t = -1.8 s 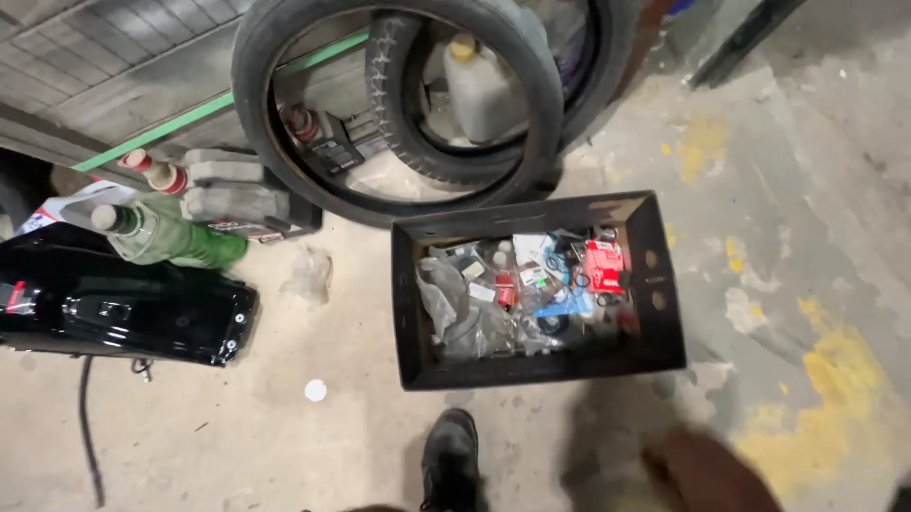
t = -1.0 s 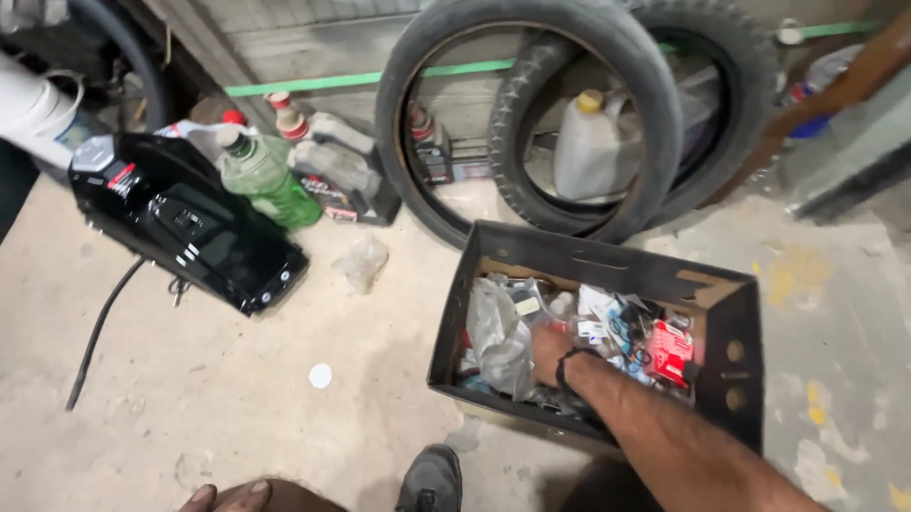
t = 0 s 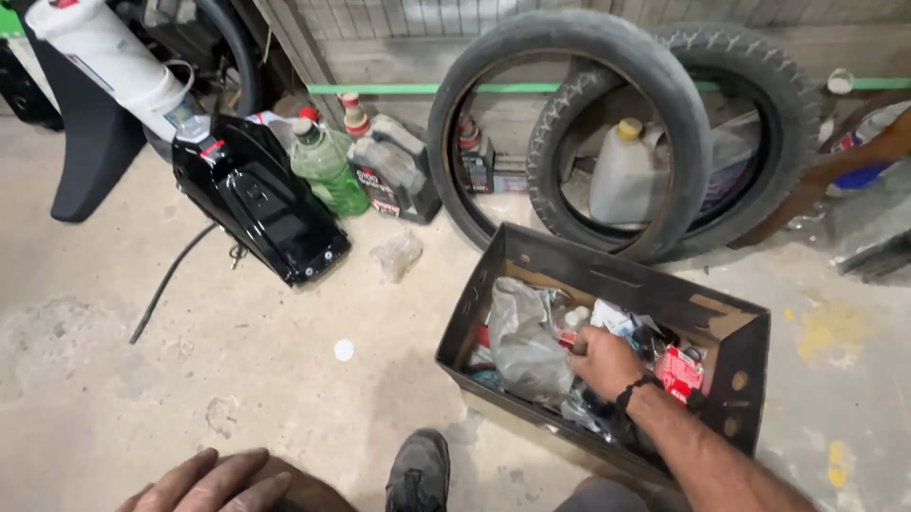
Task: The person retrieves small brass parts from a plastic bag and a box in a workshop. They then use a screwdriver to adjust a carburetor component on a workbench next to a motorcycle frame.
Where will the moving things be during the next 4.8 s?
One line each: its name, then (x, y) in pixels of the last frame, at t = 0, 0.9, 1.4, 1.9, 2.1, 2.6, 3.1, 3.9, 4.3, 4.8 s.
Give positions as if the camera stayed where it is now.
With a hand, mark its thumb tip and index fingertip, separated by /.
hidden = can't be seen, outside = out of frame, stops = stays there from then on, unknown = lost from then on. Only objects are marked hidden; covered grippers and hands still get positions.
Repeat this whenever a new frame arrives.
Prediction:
small clear plastic bag of brass parts: (574, 338) (569, 350) (575, 337) (562, 339) (543, 349) (541, 359) (553, 355) (568, 372) (574, 377) (581, 383)
left hand: (211, 474)/(256, 474) (566, 417)/(548, 336) (548, 379)/(533, 324) (553, 402)/(527, 321) (546, 397)/(519, 323) (536, 400)/(512, 319) (531, 398)/(510, 315) (542, 418)/(545, 334) (538, 409)/(550, 354) (560, 426)/(538, 392)
right hand: (566, 367)/(573, 364) (592, 324)/(588, 337) (588, 378)/(581, 303) (583, 374)/(601, 283) (594, 372)/(588, 307) (596, 362)/(597, 329) (620, 338)/(600, 318) (610, 357)/(608, 365) (624, 353)/(601, 343) (634, 356)/(608, 368)

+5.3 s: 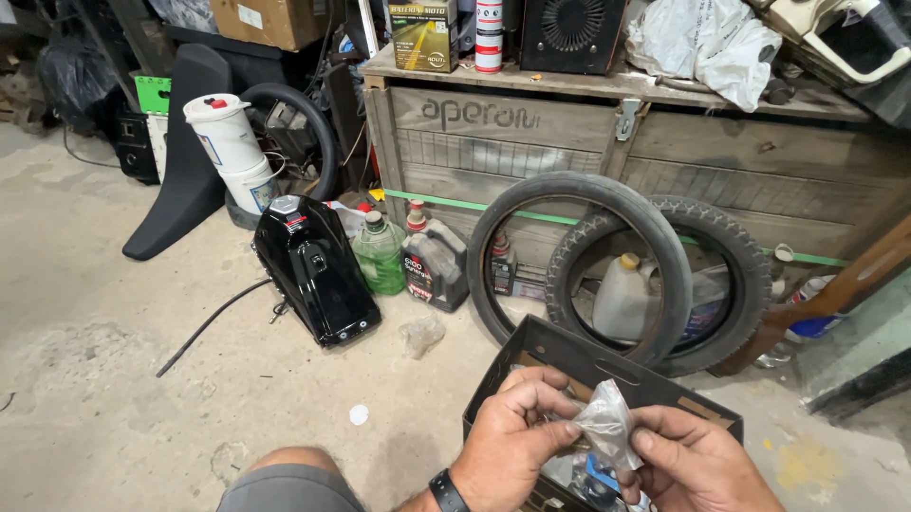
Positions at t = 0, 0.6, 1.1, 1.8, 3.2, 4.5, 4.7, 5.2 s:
small clear plastic bag of brass parts: (605, 427) (605, 421) (594, 424) (593, 431) (570, 489) (565, 486) (562, 486) (546, 473)
thin brass carburetor jet: hidden hidden hidden (600, 426) (602, 438) (597, 435) (595, 435) (566, 407)
left hand: (578, 434)/(573, 417) (571, 415)/(561, 407) (574, 418)/(571, 403) (576, 428)/(567, 403) (592, 443)/(592, 430) (589, 438)/(589, 426) (586, 438)/(589, 428) (565, 418)/(560, 402)
right hand: (636, 435)/(615, 420) (644, 423)/(639, 419) (609, 440)/(600, 419) (616, 436)/(617, 429) (640, 446)/(636, 428) (618, 445)/(612, 428) (613, 445)/(606, 427) (601, 483)/(609, 447)

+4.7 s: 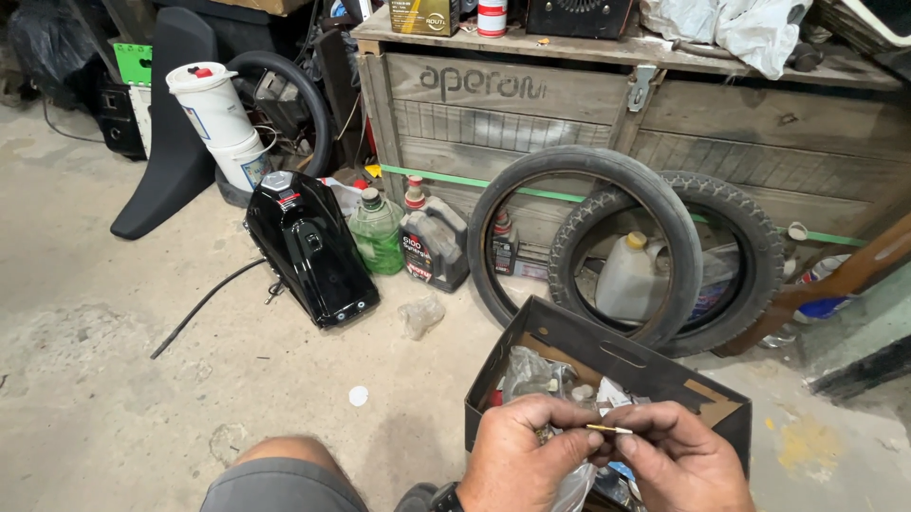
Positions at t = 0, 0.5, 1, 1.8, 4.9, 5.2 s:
small clear plastic bag of brass parts: (574, 484) (555, 468) (607, 448) (463, 336) hidden hidden
thin brass carburetor jet: (606, 428) (577, 398) (483, 336) (414, 299) hidden outside
left hand: (599, 434)/(602, 422) (576, 411)/(570, 393) (477, 356)/(480, 348) (404, 311)/(405, 306) outside outside
right hand: (625, 437)/(616, 418) (610, 474)/(618, 437) (640, 442)/(638, 438) (496, 332)/(490, 314) unknown

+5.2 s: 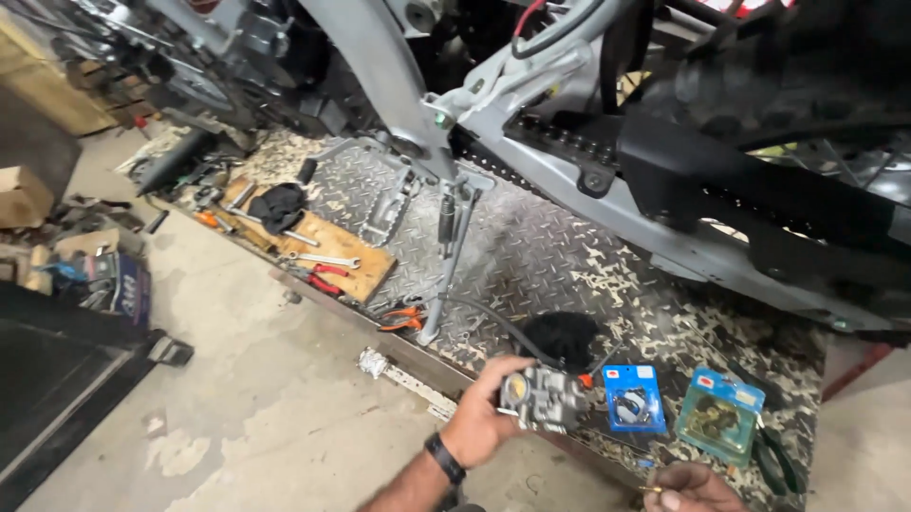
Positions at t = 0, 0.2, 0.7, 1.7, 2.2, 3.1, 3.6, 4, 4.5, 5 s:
thin brass carburetor jet: (649, 488) (651, 479) (615, 499) (600, 494) (610, 487) (647, 486) (642, 489) (639, 491) stops
silver carburetor with black hose: (541, 400) (558, 437) (569, 491) (566, 492) (572, 489) (592, 497) (586, 500) stops
left hand: (538, 421)/(533, 364) (558, 466)/(539, 395) outside/(543, 440) (571, 510)/(546, 446) (569, 503)/(557, 448) outside/(571, 452) (571, 511)/(568, 454) (567, 507)/(566, 454) (556, 502)/(564, 456) (560, 508)/(566, 455)
right hand: (666, 496)/(661, 476) (667, 492)/(649, 468) outside/(613, 500) outside/(591, 498) (617, 509)/(609, 486) (658, 506)/(651, 473) (652, 503)/(644, 474) (649, 503)/(640, 483) stops

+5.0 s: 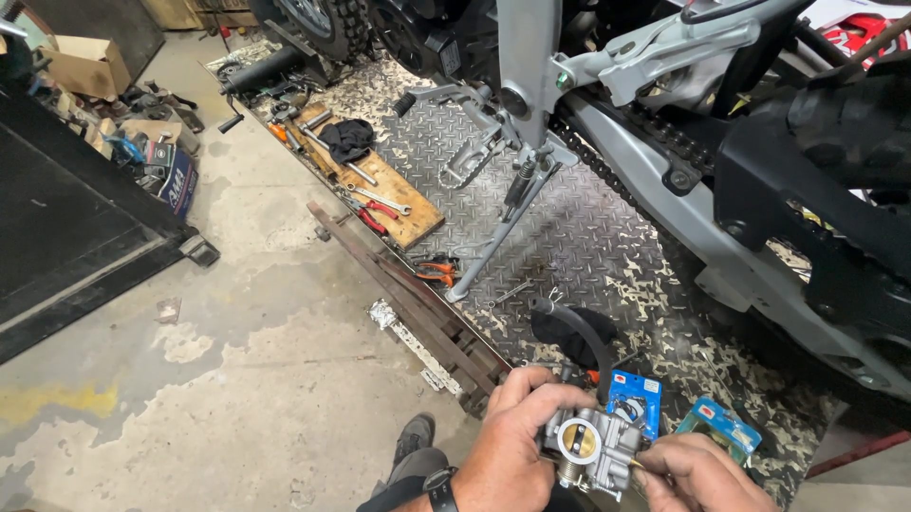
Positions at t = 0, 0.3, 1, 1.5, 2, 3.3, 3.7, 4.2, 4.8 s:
thin brass carburetor jet: (635, 462) (635, 461) (635, 465) (631, 460) (628, 451) (643, 441) (658, 442) (657, 447) (639, 436)
silver carburetor with black hose: (594, 448) (593, 447) (594, 449) (591, 447) (585, 439) (577, 421) (553, 381) (548, 366) (548, 372)
left hand: (569, 451)/(590, 404) (573, 444)/(591, 403) (568, 444)/(592, 404) (576, 449)/(590, 405) (568, 445)/(582, 398) (577, 439)/(574, 380) (545, 390)/(556, 354) (526, 363)/(551, 342) (526, 357)/(554, 350)
right hand: (641, 473)/(637, 456) (640, 474)/(635, 452) (639, 476)/(635, 454) (634, 466)/(636, 463) (630, 456)/(631, 451) (653, 452)/(655, 445) (667, 451)/(663, 444) (665, 458)/(662, 436) (656, 448)/(654, 433)

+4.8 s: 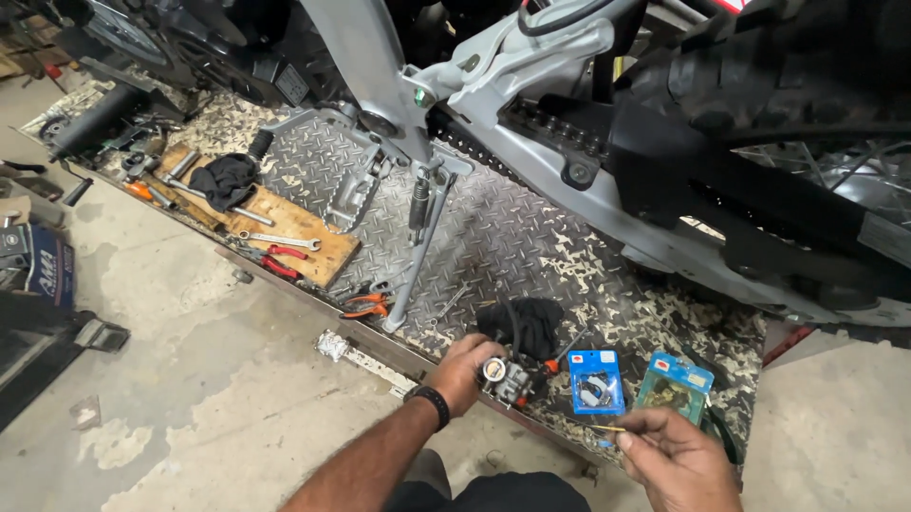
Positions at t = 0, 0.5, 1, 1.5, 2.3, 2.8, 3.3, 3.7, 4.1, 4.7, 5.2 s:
thin brass carburetor jet: (608, 428) (615, 451) (620, 450) (587, 495) outside (543, 491) hidden hidden hidden (454, 455) (467, 437)
blue blister pack of gaskets: (595, 383) (595, 383) (595, 383) (595, 383) (595, 383) (595, 383) (596, 379) (622, 381) (639, 437) (611, 423) (611, 423)
left hand: (482, 371)/(507, 357) (487, 375)/(512, 358) (465, 390)/(513, 352) (594, 496)/(590, 485) outside (538, 493)/(535, 489) unknown
right hand: (626, 436)/(621, 420) (626, 456)/(622, 445) (630, 462)/(627, 449) (590, 495)/(590, 490) outside (568, 485)/(563, 473) (606, 381)/(621, 367) (599, 394)/(621, 382) (631, 472)/(656, 424) (624, 381)/(624, 368) (611, 444)/(610, 440)

